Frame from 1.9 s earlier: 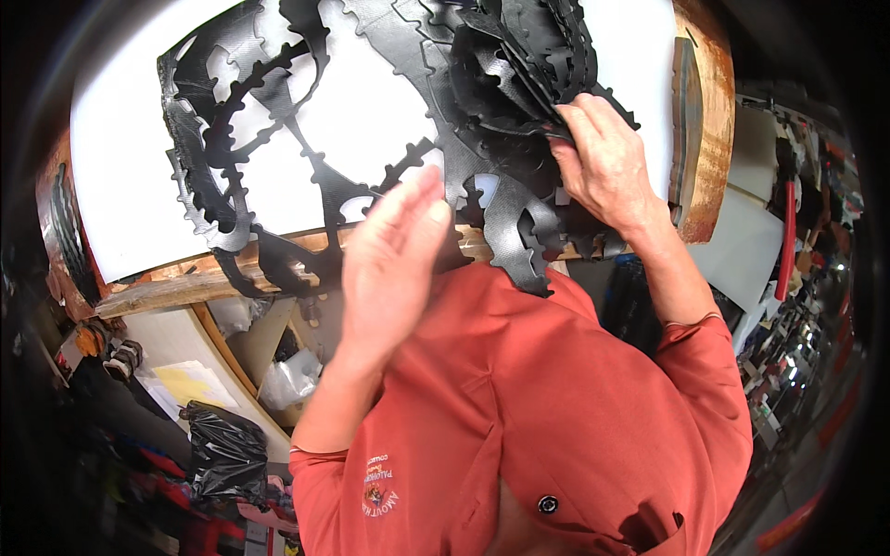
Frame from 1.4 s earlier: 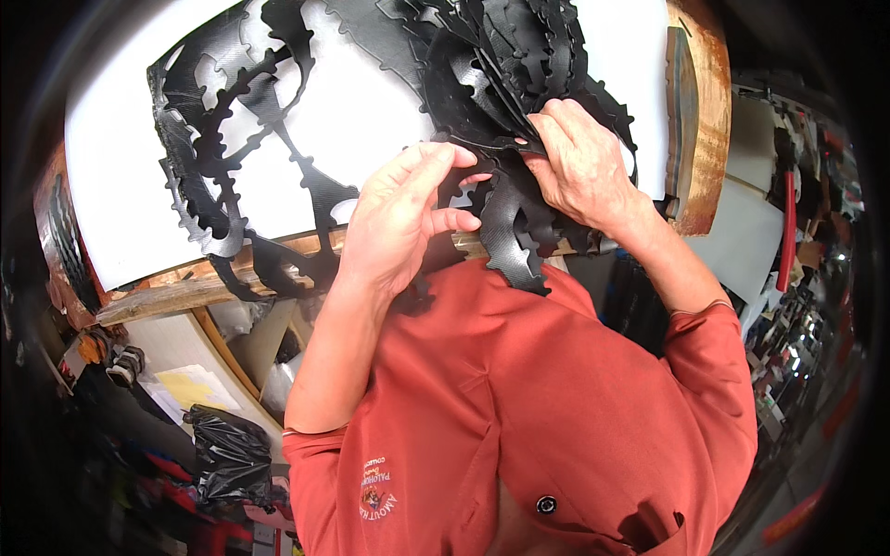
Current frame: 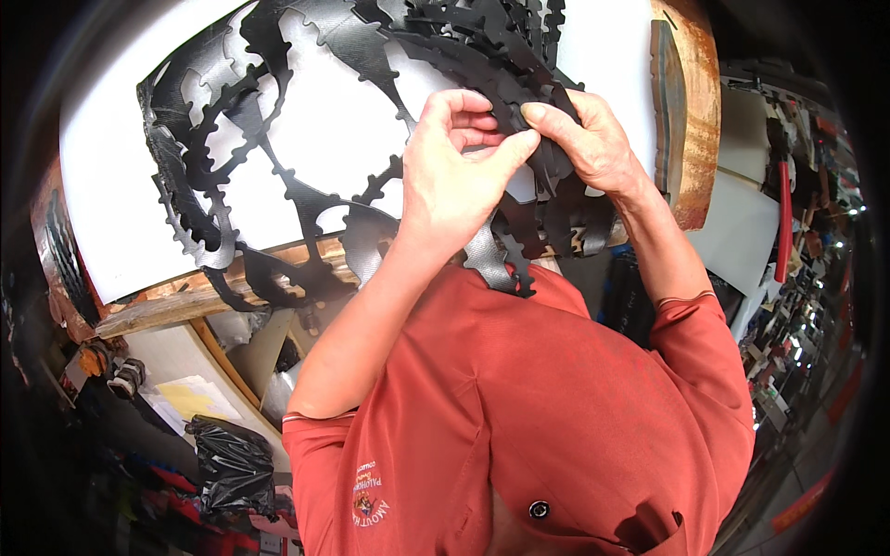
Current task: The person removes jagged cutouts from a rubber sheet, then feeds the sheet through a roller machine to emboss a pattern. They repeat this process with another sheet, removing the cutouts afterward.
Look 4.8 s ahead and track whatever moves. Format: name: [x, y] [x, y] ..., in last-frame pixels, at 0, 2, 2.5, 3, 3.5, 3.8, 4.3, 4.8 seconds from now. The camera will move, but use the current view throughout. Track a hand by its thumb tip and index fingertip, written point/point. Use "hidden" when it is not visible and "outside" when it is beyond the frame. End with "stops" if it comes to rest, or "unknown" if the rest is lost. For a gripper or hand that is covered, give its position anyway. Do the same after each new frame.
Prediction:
black rubber scrap sheet with jagged holes: [355, 167] [386, 123] [330, 173] [330, 173] [292, 194] [215, 223] [304, 109] [317, 110]
bunch of jagged black rubber cutouts: [501, 76] hidden hidden [302, 278] [227, 405] [116, 502] hidden [24, 301]
left hand: [530, 143]/[480, 105] [381, 39]/outside [318, 206]/[403, 82] [351, 283]/[360, 249] [382, 295]/[360, 263] [232, 325]/[216, 296] unknown

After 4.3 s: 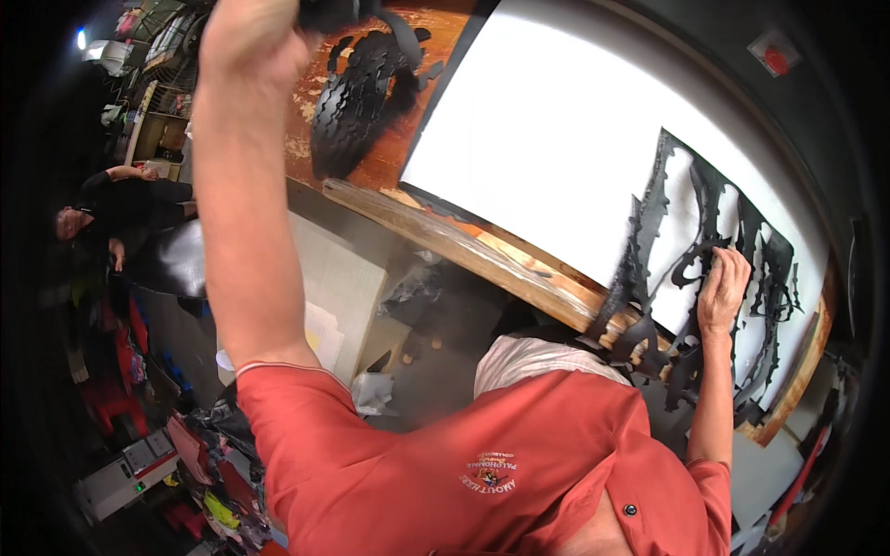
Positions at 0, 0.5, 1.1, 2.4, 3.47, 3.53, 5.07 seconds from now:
black rubber scrap sheet with jagged holes: [702, 264] [705, 271] [704, 286] [714, 336] [634, 527] [626, 537] outside
bunch of jagged black rubber cutouts: [341, 17] [326, 45] [347, 101] [559, 175] hidden hidden hidden
left hand: outside [341, 64]/[352, 54] [306, 132]/[299, 132] [663, 228]/[660, 222] [718, 522]/[719, 512] [705, 539]/[709, 530] outside
right hand: [721, 262]/[720, 249] [723, 270]/[722, 258] [712, 270]/[715, 256] [779, 370]/[776, 369] [564, 551]/outside outside unknown

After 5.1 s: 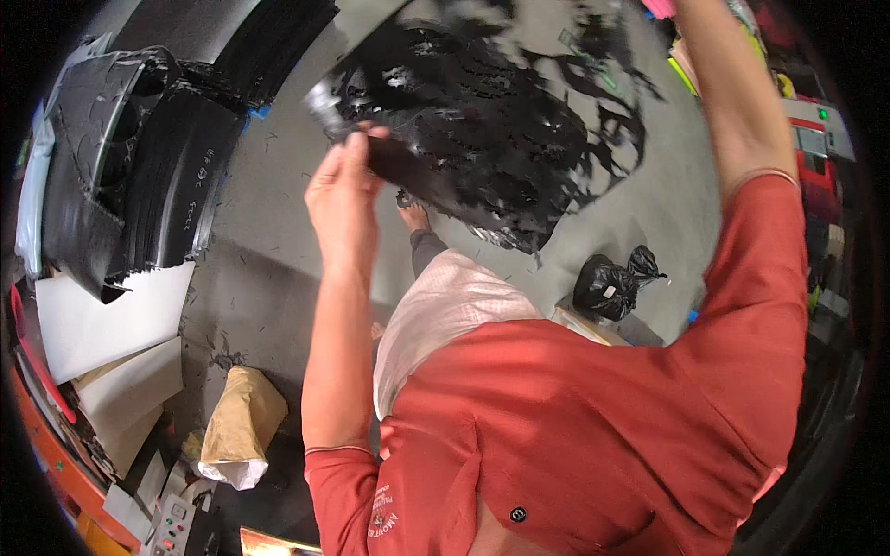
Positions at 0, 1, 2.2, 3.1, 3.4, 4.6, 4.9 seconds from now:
black rubber scrap sheet with jagged holes: [494, 111] [400, 81] hidden hidden hidden hidden hidden
large glossy black rubber sheet: [243, 28] [243, 28] [233, 62] [227, 51] [201, 37] outside [287, 58]
left hand: [353, 145]/[359, 136] [152, 146]/[153, 142] [121, 92]/[101, 92] [126, 95]/[104, 94] [128, 90]/[107, 92] [165, 77]/[190, 72] [115, 170]/[124, 161]

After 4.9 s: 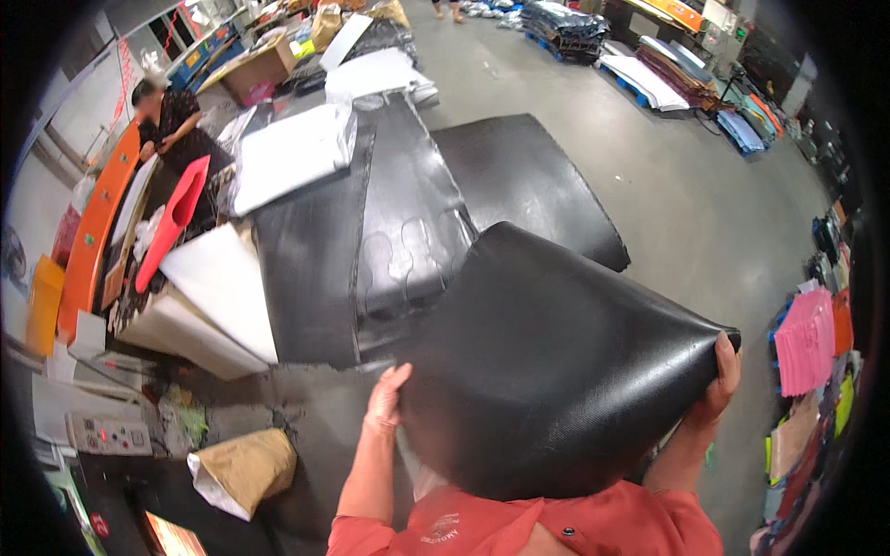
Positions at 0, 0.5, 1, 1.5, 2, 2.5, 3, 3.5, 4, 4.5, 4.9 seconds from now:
large glossy black rubber sheet: [549, 361] [484, 517] [417, 555] [392, 522] [344, 516] outside hidden outside outside outside outside
left hand: [411, 364]/[418, 357] [412, 446]/[424, 435] [374, 507]/[384, 500] [310, 543]/[308, 536] [324, 548]/[331, 549] outside unknown
right hand: [724, 339]/[712, 331] [770, 386]/[752, 371] [554, 441]/[550, 424] [456, 407]/[460, 410] [416, 383]/[424, 362] [265, 426]/[267, 420] [183, 555]/[173, 540] outside outside [195, 551]/[195, 542] [148, 553]/[152, 551]

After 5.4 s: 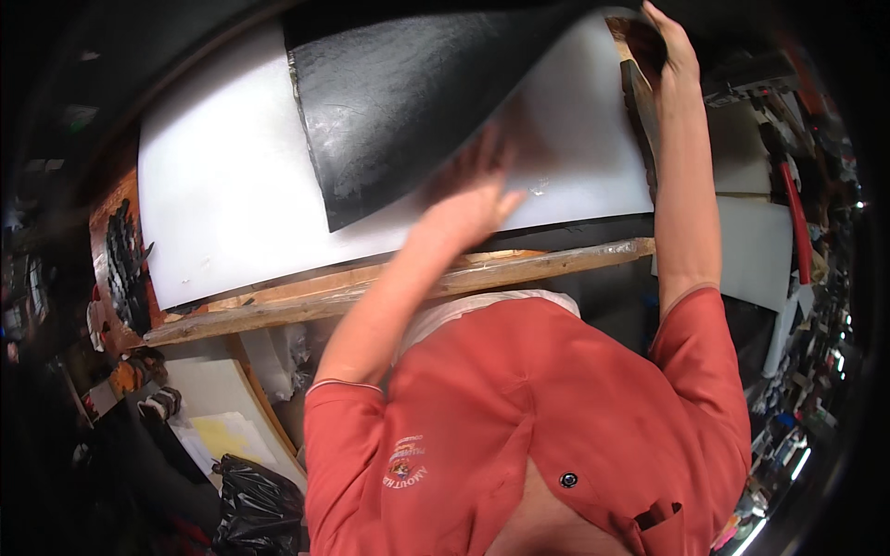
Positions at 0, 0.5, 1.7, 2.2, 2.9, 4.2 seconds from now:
large glossy black rubber sheet: [424, 97] [479, 114] [447, 91] stops
sole-shaped metal cutting die: [638, 118] [638, 118] [656, 120] [600, 104] [599, 98] [367, 80]
left hand: [498, 204]/[499, 159] [540, 204]/[538, 144] [554, 203]/[552, 157] [516, 181]/[497, 141] [358, 162]/[313, 148] [321, 153]/[313, 133]
right hand: [643, 2]/[628, 3] [622, 128]/[623, 130] [642, 132]/[664, 100] [590, 130]/[610, 85] [590, 122]/[614, 80] [381, 150]/[393, 80]

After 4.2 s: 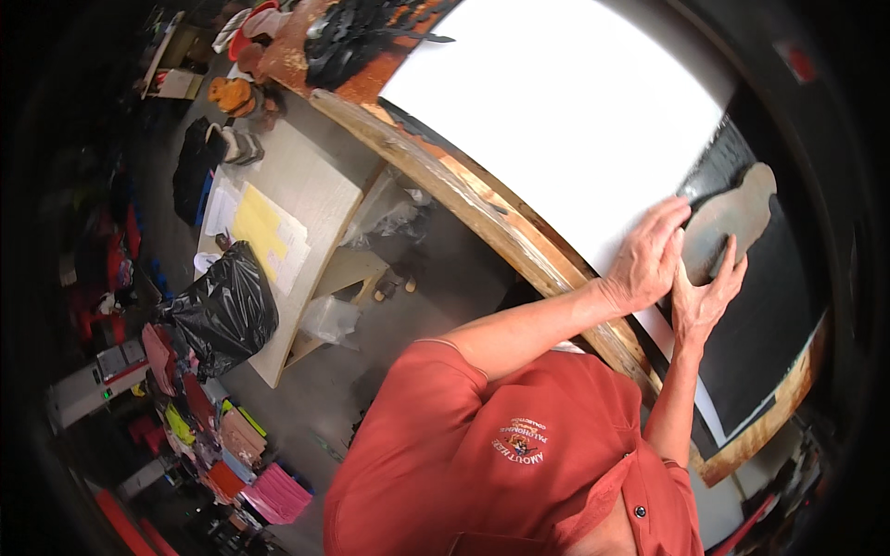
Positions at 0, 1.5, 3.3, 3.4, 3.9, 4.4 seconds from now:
sole-shaped metal cutting die: [729, 222] [712, 215] [694, 229] [694, 229] [694, 229] [750, 88]
left hand: [677, 233]/[683, 208] [629, 307]/[625, 309] unknown
right hand: [678, 257]/[733, 239] [662, 252]/[711, 226] [707, 359]/[704, 359] [705, 366]/[702, 368] [749, 326]/[745, 331] [719, 122]/[756, 105]

